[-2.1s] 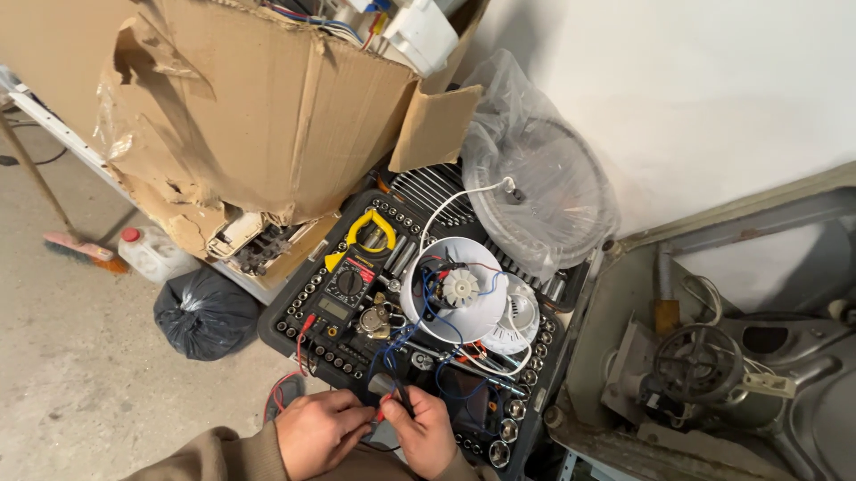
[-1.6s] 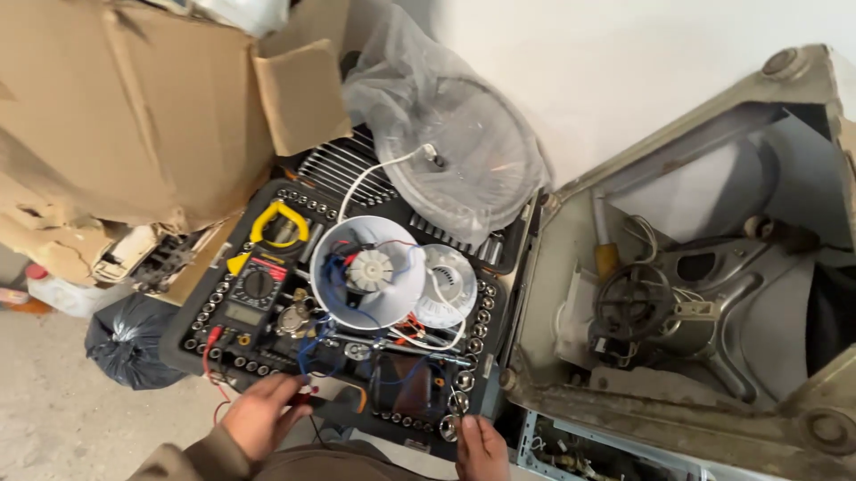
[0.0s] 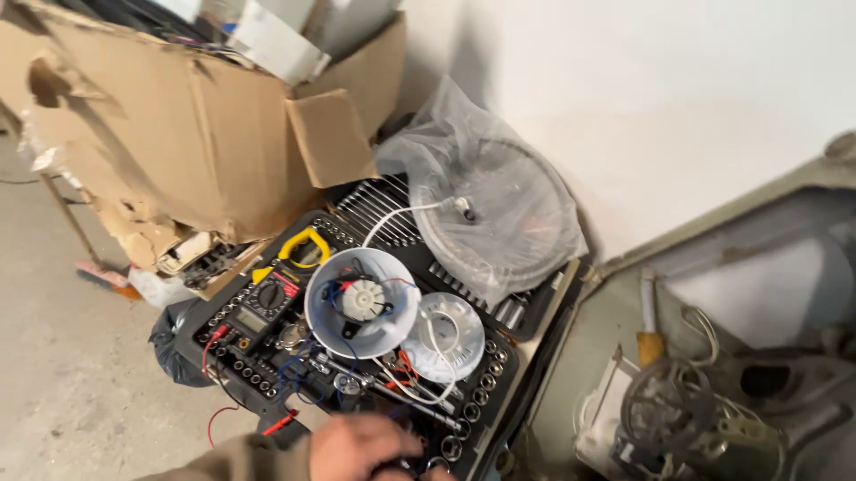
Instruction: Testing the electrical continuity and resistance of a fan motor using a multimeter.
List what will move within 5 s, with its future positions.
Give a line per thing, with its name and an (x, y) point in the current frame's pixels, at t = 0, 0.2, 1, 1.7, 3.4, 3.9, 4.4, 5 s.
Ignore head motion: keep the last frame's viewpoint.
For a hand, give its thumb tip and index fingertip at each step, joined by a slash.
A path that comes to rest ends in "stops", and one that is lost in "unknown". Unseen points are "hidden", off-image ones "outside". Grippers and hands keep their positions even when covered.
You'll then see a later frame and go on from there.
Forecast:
black multimeter probe: hidden (478, 437) (393, 263) (400, 265) outside hidden hidden (439, 321)
left hand: (400, 466)/(404, 448) (340, 330)/(336, 316) (333, 287)/(333, 283) (333, 290)/(334, 280) outside/(437, 438) (309, 434)/(313, 412) (339, 403)/(357, 395) (352, 272)/(368, 260)

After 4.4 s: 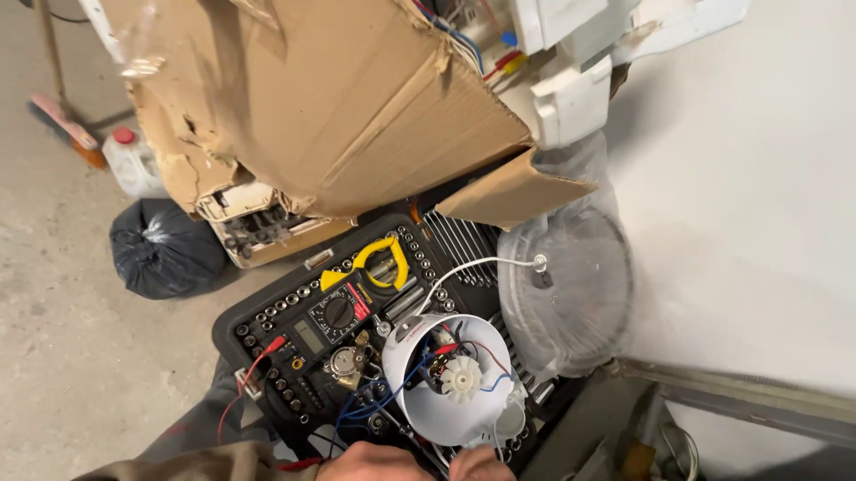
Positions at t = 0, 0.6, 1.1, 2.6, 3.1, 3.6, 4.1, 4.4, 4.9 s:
black multimeter probe: hidden (519, 425) (500, 391) (498, 382) (506, 376) (507, 366) (504, 361) (505, 361) (516, 363)
left hand: outside (461, 344)/(489, 343) (452, 364)/(468, 369) (459, 361)/(470, 364) (471, 359)/(484, 354) (451, 364)/(462, 358) (459, 354)/(467, 353) stops
right hand: outside (544, 448)/(549, 430) (519, 402)/(520, 395) (514, 384)/(530, 384) (500, 377)/(541, 375) (500, 365)/(547, 362) (501, 361)/(551, 358) (498, 359)/(545, 351) (516, 361)/(561, 359)

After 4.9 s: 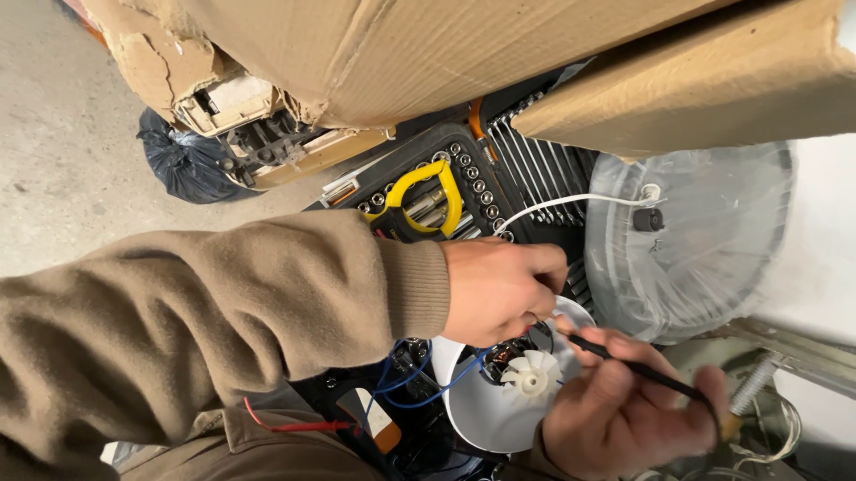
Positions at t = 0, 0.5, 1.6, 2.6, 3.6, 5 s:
black multimeter probe: (618, 359) (633, 359) (597, 321) (601, 331) (596, 320) (589, 313)
blue jumper wire with red alligator clips: (412, 398) (414, 395) (404, 383) (410, 389) (410, 390) (413, 381)
left hand: (521, 326)/(534, 321) (523, 330)/(533, 323) (509, 328)/(524, 315) (516, 329)/(525, 314) (516, 334)/(530, 318) (512, 314)/(515, 305)
right hand: (621, 359)/(702, 367) (643, 364)/(694, 351) (580, 326)/(580, 309) (579, 329)/(580, 314) (570, 323)/(568, 311) (555, 315)/(560, 305)

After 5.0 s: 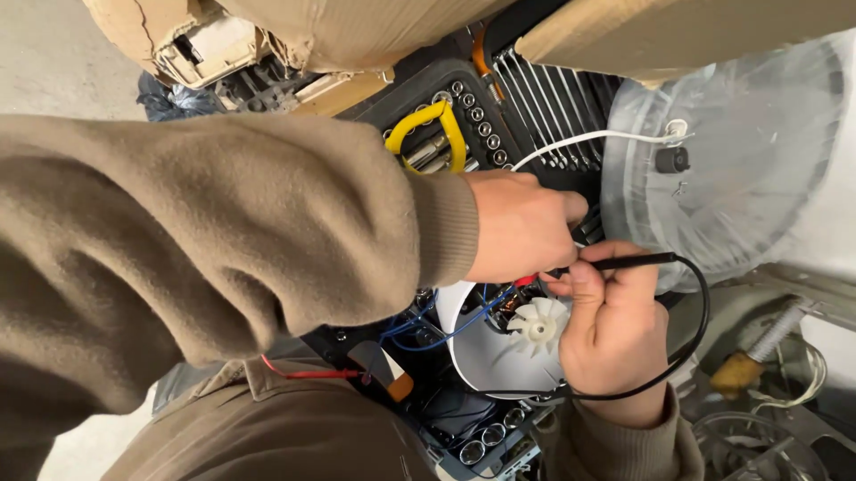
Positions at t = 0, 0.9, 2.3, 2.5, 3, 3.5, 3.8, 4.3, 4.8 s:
black multimeter probe: (621, 262) (612, 269) (620, 266) (625, 267) (624, 268) (631, 269) (675, 390) (506, 426) hidden
blue jumper wire with red alligator clips: (428, 339) (430, 336) (429, 341) (429, 340) (430, 340) (433, 339) (444, 337) (463, 324) (467, 323)
left hand: (534, 267)/(537, 257) (534, 266)/(546, 258) (536, 261)/(545, 258) (538, 260)/(553, 255) (540, 261)/(546, 255) (551, 265)/(561, 257) (542, 260)/(565, 259) (558, 265)/(570, 255) (559, 271)/(563, 251)
right hand: (582, 265)/(587, 254) (575, 268)/(591, 255) (574, 263)/(591, 252) (574, 263)/(592, 252) (575, 259)/(593, 251) (577, 262)/(595, 253) (637, 363)/(659, 353) (490, 429)/(504, 407) (551, 356)/(554, 334)

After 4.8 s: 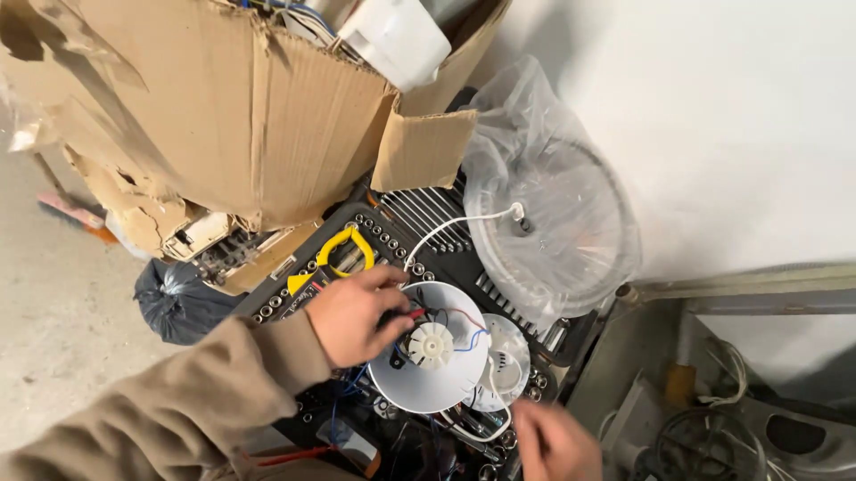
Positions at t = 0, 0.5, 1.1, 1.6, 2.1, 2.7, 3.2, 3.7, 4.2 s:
red multimeter probe: (300, 454) (300, 454) (300, 454) (300, 454) (300, 454) (281, 464) (241, 444) (257, 357) (332, 397)
blue jumper wire with red alligator clips: (353, 379) (413, 311) hidden hidden (262, 371) (269, 406) (289, 401) stops
left hand: (406, 324)/(407, 311) (404, 319)/(401, 312) (401, 325)/(400, 312) (405, 333)/(404, 313) (237, 331)/(240, 321) (210, 470)/(225, 456) (185, 413)/(232, 321) (266, 376)/(277, 295) (222, 348)/(227, 318)
right hand: (484, 401)/(481, 382) (443, 328)/(435, 303) (436, 325)/(433, 307) (436, 327)/(433, 311) (462, 348)/(461, 324) (287, 463)/(302, 424) (294, 417)/(307, 399) (263, 405)/(284, 368) (307, 429)/(333, 424)

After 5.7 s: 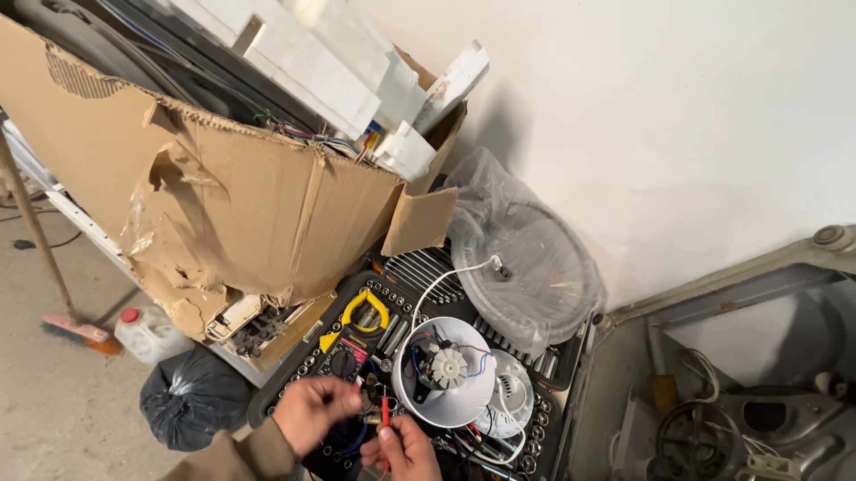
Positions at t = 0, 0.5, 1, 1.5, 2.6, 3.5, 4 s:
red multimeter probe: (385, 417) (414, 436) (479, 361) (392, 451) (517, 451) (506, 454) (522, 443)
blue jumper wire with red alligator clips: (350, 430) (376, 401) (375, 416) stops
left hand: (358, 401)/(356, 399) (365, 379)/(370, 355) outside outside (357, 358)/(362, 348) (358, 360)/(349, 351) (354, 379)/(350, 364)
right hand: (383, 429)/(378, 431) (408, 451)/(406, 444) (495, 378)/(480, 365) (421, 477)/(408, 436) (515, 466)/(520, 451) (512, 458)/(513, 451) (543, 429)/(545, 423)

